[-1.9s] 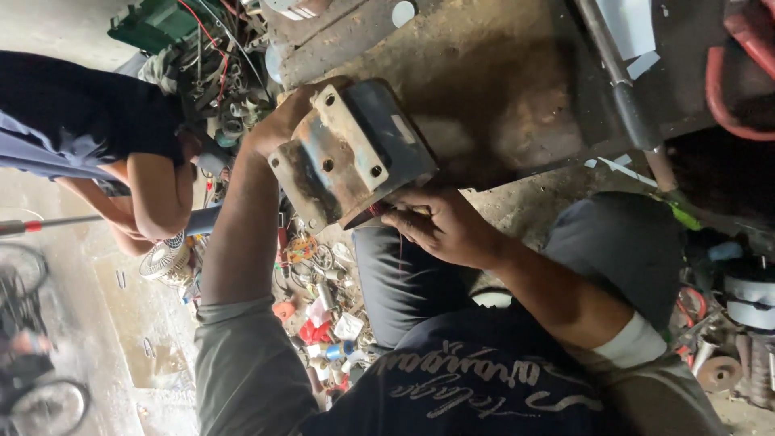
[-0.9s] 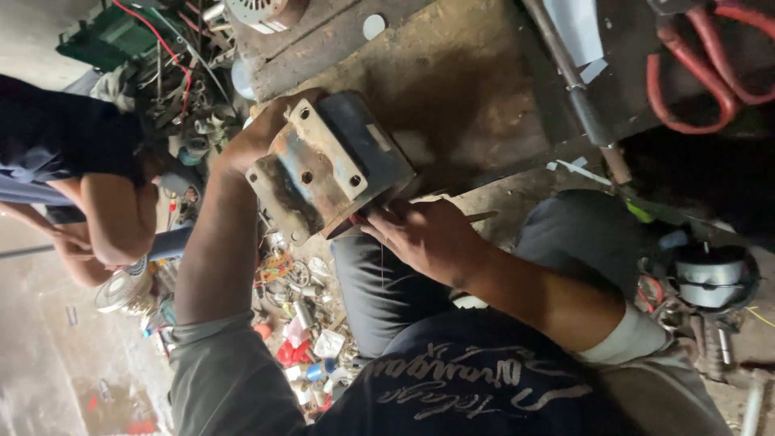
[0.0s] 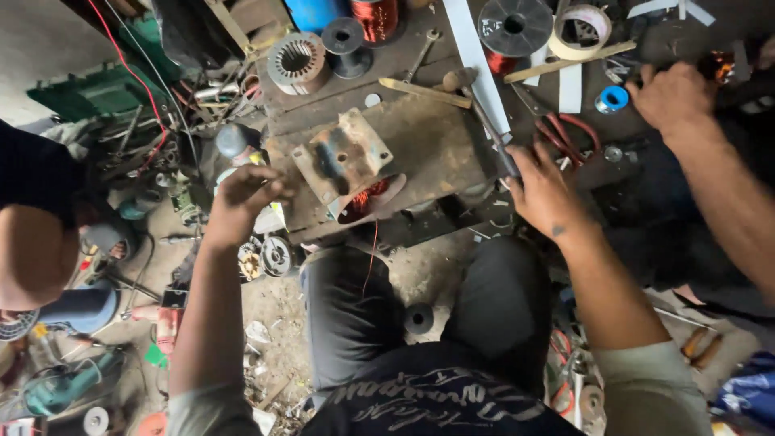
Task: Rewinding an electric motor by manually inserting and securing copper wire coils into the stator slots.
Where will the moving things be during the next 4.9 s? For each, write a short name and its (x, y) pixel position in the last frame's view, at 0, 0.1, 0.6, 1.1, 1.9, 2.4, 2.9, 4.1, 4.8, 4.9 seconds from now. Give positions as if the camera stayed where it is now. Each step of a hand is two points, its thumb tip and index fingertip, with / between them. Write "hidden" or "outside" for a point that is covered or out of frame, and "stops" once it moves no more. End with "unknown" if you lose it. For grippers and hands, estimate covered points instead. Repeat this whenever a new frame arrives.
motor housing with copper windings: (349, 166) (349, 166) (349, 166) (349, 166) (349, 166) (349, 166) (349, 166) (315, 212) (312, 231) (311, 227)
small hammer: (482, 119) (486, 97) (494, 108) stops
small insulation paper piece: hidden hidden hidden (339, 355) (331, 347) (340, 352) (344, 358) (346, 247) hidden hidden
left hand: (282, 185)/(279, 175) (268, 205)/(263, 200) (300, 272)/(299, 267) (329, 367)/(336, 353) (322, 363)/(311, 351) (328, 368)/(326, 353) (327, 369)/(323, 364) (233, 207)/(272, 169) (262, 217)/(293, 193) (235, 222)/(275, 191)
right hand: (511, 183)/(508, 152) (531, 145)/(521, 119) (483, 186)/(492, 146) (436, 263)/(423, 268) (354, 337)/(333, 335) (355, 347)/(341, 344) (362, 350)/(357, 344) (353, 251)/(350, 254) (341, 266)/(345, 276) (334, 262)/(338, 272)

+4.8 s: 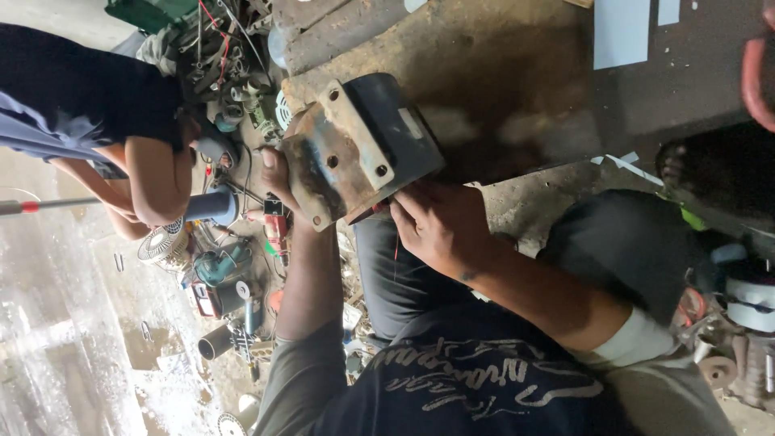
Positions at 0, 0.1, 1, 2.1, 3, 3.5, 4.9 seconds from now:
motor housing with copper windings: (360, 148) (357, 143) (356, 130) (341, 133) (365, 99) (385, 91) (387, 78)
left hand: (291, 138)/(327, 102) (264, 147)/(305, 103) (251, 138)/(312, 78) (225, 80)/(270, 53) (328, 154)/(292, 126) (386, 159)/(375, 138) (373, 167)/(367, 160)
right hand: (392, 192)/(399, 203) (383, 186)/(390, 199) (395, 192)/(379, 190) (400, 223)/(385, 180) (442, 163)/(435, 151) (408, 143)/(398, 135) (413, 125)/(405, 120)

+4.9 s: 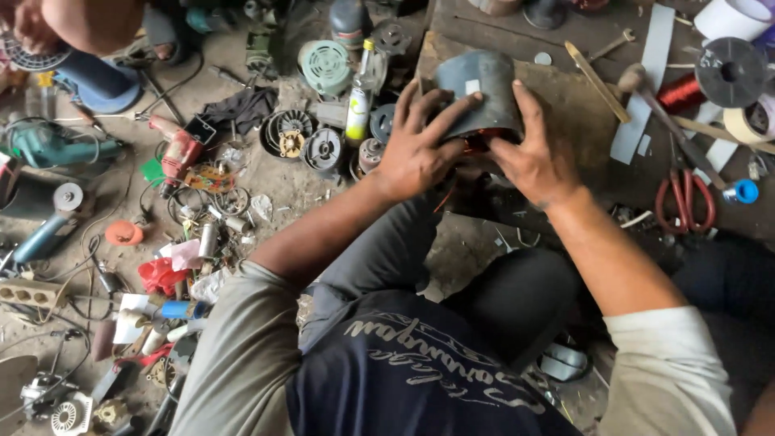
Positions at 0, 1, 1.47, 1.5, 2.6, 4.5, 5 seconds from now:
motor housing with copper windings: (480, 99) (488, 99) (490, 95) (491, 97) (496, 99) hidden hidden
clear bottle with yellow cap: (360, 97) (360, 97) (360, 97) (360, 97) (360, 97) outside outside
left hand: (466, 154)/(456, 145) (435, 153)/(485, 122) (440, 157)/(483, 136) (440, 157)/(484, 136) (474, 144)/(482, 136) outside outside
right hand: (491, 147)/(492, 139) (466, 151)/(492, 144) (478, 152)/(496, 138) (476, 151)/(498, 139) (480, 140)/(494, 134) unknown

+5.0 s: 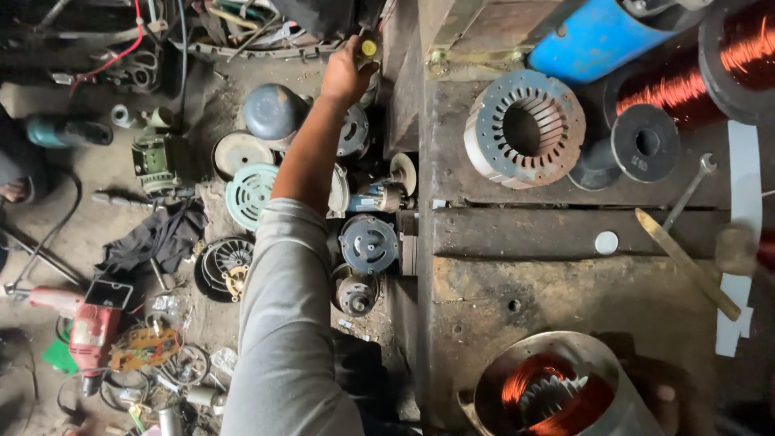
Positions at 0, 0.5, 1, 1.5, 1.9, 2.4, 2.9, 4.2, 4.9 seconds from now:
motor housing with copper windings: hidden (568, 401) outside (599, 420) outside outside outside outside outside
small hammer: (741, 251) (741, 251) (741, 251) (741, 251) (741, 251) (741, 251) (741, 251) (741, 251) (682, 224)
clear bottle with yellow cap: (367, 67) (351, 82) (351, 82) (351, 82) (351, 82) (351, 82) (351, 82) hidden hidden
left hand: (373, 69)/(365, 38) (332, 65)/(309, 23) outside outside outside outside outside outside outside

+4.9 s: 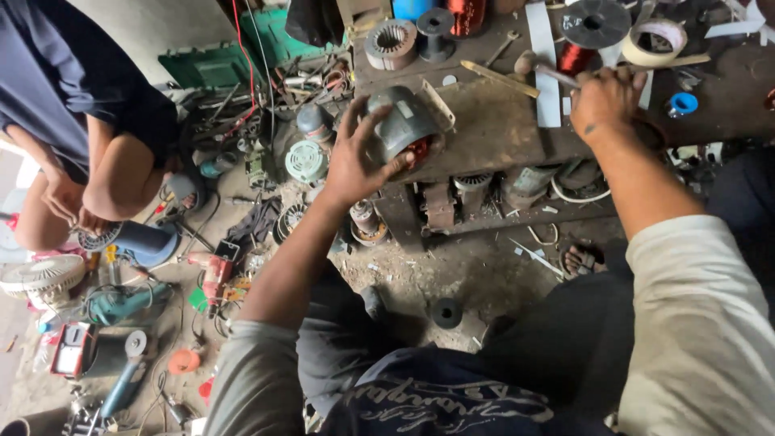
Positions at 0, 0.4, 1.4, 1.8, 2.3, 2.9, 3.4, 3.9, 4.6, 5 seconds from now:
motor housing with copper windings: (406, 124) (421, 141) (420, 154) (423, 163) (427, 160) (422, 169) (424, 171) (431, 168) (408, 160) (415, 153)
small hammer: (559, 76) (498, 175) (450, 182) (465, 206) (446, 207) (443, 210) (454, 201) (445, 211) (456, 202) (506, 170)
left hand: (413, 158)/(388, 107) (447, 131)/(421, 103) (429, 135)/(421, 122) (430, 166)/(434, 137) (421, 159)/(431, 134) (423, 156)/(430, 146) (426, 157)/(439, 144) (430, 155)/(443, 145) (398, 143)/(412, 127) (400, 183)/(375, 125)
right hand: (576, 89)/(586, 85) (501, 213)/(501, 208) (467, 209)/(458, 190) (462, 239)/(469, 216) (440, 247)/(447, 221) (473, 226)/(454, 214) (481, 227)/(466, 204) (440, 247)/(444, 224) (486, 225)/(477, 211) (432, 196)/(426, 186)

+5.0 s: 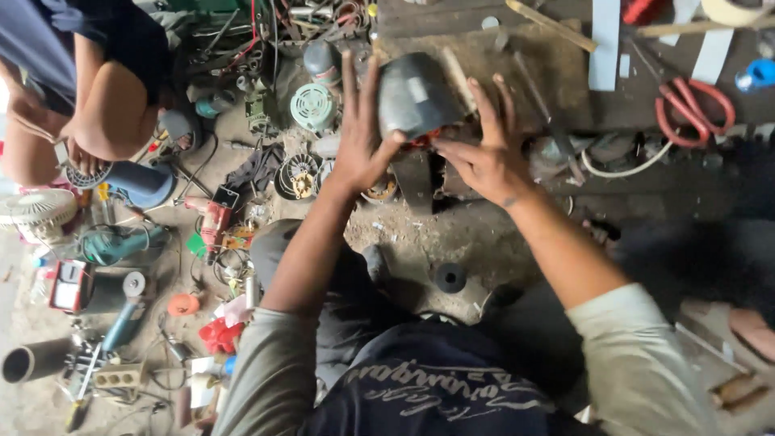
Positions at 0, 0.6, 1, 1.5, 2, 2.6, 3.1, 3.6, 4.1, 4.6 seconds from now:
motor housing with copper windings: (421, 97) (430, 101) (421, 103) (412, 123) (443, 70) (427, 74) (432, 73) (441, 72) (434, 63) (431, 69)
small hammer: (536, 97) (536, 97) (536, 97) (536, 97) (551, 92) (451, 127) (461, 126) (445, 132) (456, 123) (457, 129)
left hand: (404, 131)/(375, 60) (415, 147)/(391, 66) (416, 129)/(390, 58) (467, 99)/(440, 84) (395, 36)/(390, 34) (373, 45)/(397, 36) (379, 52)/(393, 30) (379, 54)/(407, 35) (371, 49)/(401, 30) (368, 55)/(399, 39)
right hand: (439, 147)/(432, 136) (423, 155)/(425, 134) (445, 146)/(441, 132) (481, 157)/(472, 146) (561, 141)/(563, 119) (500, 170)/(482, 141) (492, 169)/(491, 139) (450, 181)/(462, 154) (476, 168)/(481, 136) (509, 151)/(487, 136)

